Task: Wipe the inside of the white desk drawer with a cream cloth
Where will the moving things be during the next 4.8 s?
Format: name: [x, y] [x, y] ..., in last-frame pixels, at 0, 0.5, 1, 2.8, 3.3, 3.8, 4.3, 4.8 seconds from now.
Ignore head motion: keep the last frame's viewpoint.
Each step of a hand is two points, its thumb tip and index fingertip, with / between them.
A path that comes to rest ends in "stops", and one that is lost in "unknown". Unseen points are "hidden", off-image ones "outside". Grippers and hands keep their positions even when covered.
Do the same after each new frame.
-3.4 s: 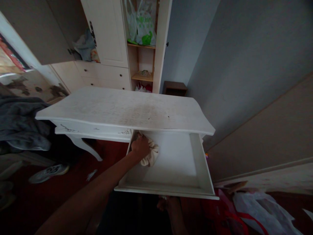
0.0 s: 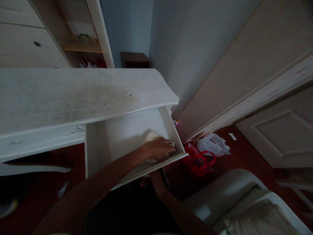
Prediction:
cream cloth: [152, 145] [139, 150] [124, 156] [155, 139] [129, 151] [150, 128] [165, 127] [169, 163]
white desk drawer: [131, 144] [132, 143] [136, 146] [142, 146] [138, 146] [136, 146] [134, 145] [132, 146]

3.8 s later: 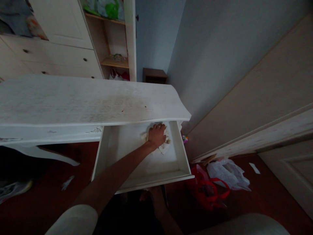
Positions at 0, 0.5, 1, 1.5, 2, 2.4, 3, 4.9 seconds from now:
cream cloth: [158, 138] [174, 141] [172, 180] [115, 192] [109, 157] [115, 148] [126, 149] [162, 148]
white desk drawer: [142, 155] [141, 153] [139, 154] [144, 155] [149, 156] [148, 155] [149, 158] [143, 155]
left hand: [164, 135]/[165, 128] [180, 139]/[185, 130] [184, 187]/[192, 186] [125, 205]/[143, 179] [110, 151]/[120, 133] [118, 147]/[124, 129] [124, 135]/[124, 135] [171, 147]/[174, 139]

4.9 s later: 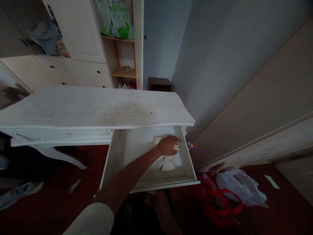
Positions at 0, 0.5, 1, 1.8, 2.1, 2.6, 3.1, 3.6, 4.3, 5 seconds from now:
cream cloth: [167, 153] [151, 166] [131, 168] [131, 140] [133, 141] [155, 138] [166, 143] [169, 164] [131, 164] [137, 127]
left hand: [176, 152]/[179, 144] [158, 175]/[167, 168] [128, 179]/[141, 153] [135, 134]/[139, 129] [132, 138]/[139, 130] [158, 138]/[164, 129] [169, 146]/[176, 140] [175, 173]/[183, 175] [120, 173]/[141, 158] [127, 133]/[138, 113]
right hand: [151, 183]/[146, 185] [154, 187]/[147, 191] stops

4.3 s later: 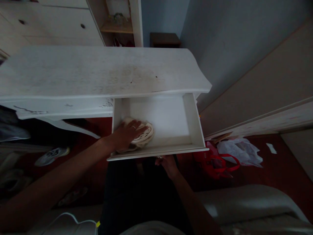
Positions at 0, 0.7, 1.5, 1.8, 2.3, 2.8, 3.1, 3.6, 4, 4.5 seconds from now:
cream cloth: [137, 133] [139, 92] [135, 65] [136, 67] [135, 65] [134, 65] [135, 66] [135, 67] [124, 76] [123, 110]
white desk drawer: [156, 125] [158, 127] [155, 128] [155, 126] [154, 116] [151, 107] [151, 101] [153, 101] [150, 99] [150, 99]
left hand: [127, 141]/[147, 128] [127, 100]/[139, 70] [133, 76]/[125, 55] [134, 75]/[125, 54] [135, 73]/[123, 54] [133, 76]/[125, 55] [132, 76]/[125, 55] [130, 77]/[126, 56] [110, 84]/[109, 68] [116, 115]/[110, 104]
right hand: [160, 154]/[158, 155] [162, 153]/[156, 155] [162, 156]/[156, 159] [161, 155]/[154, 157] [163, 132]/[157, 135] [156, 109]/[152, 114] [155, 101]/[151, 107] [153, 98]/[152, 107] [167, 76]/[169, 85] [179, 70]/[179, 76]

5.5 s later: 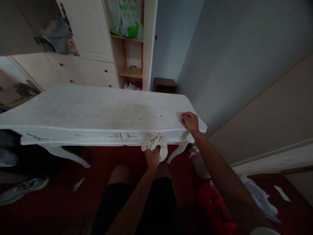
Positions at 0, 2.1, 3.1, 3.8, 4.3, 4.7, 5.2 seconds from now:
cream cloth: [156, 146] [157, 147] [175, 144] [138, 144] [159, 150] [132, 103] [159, 112]
left hand: [158, 145]/[155, 142] [159, 148]/[155, 141] [175, 138]/[171, 138] [139, 147]/[134, 139] [157, 148]/[155, 143] [133, 112]/[129, 107] [152, 119]/[157, 104]

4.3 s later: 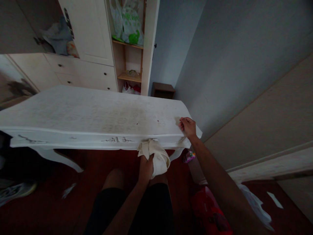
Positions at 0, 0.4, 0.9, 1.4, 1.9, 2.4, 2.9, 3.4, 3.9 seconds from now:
cream cloth: [155, 155] [130, 109] [156, 117] [150, 118] [150, 118] [149, 119] [172, 115] [177, 113] [177, 112]
left hand: [153, 153]/[151, 148] [130, 117]/[127, 112] [149, 124]/[154, 109] [119, 108]/[122, 112] [121, 112]/[125, 114] [123, 114]/[125, 114] [119, 125]/[120, 126] [151, 144]/[154, 146] [154, 141]/[159, 143]
right hand: [181, 117]/[180, 121] [181, 117]/[180, 121] [180, 118]/[180, 122] [181, 118]/[180, 121] [180, 115]/[179, 121] [140, 131]/[141, 109] [169, 119]/[172, 109] [174, 115]/[179, 108] [173, 115]/[178, 109]

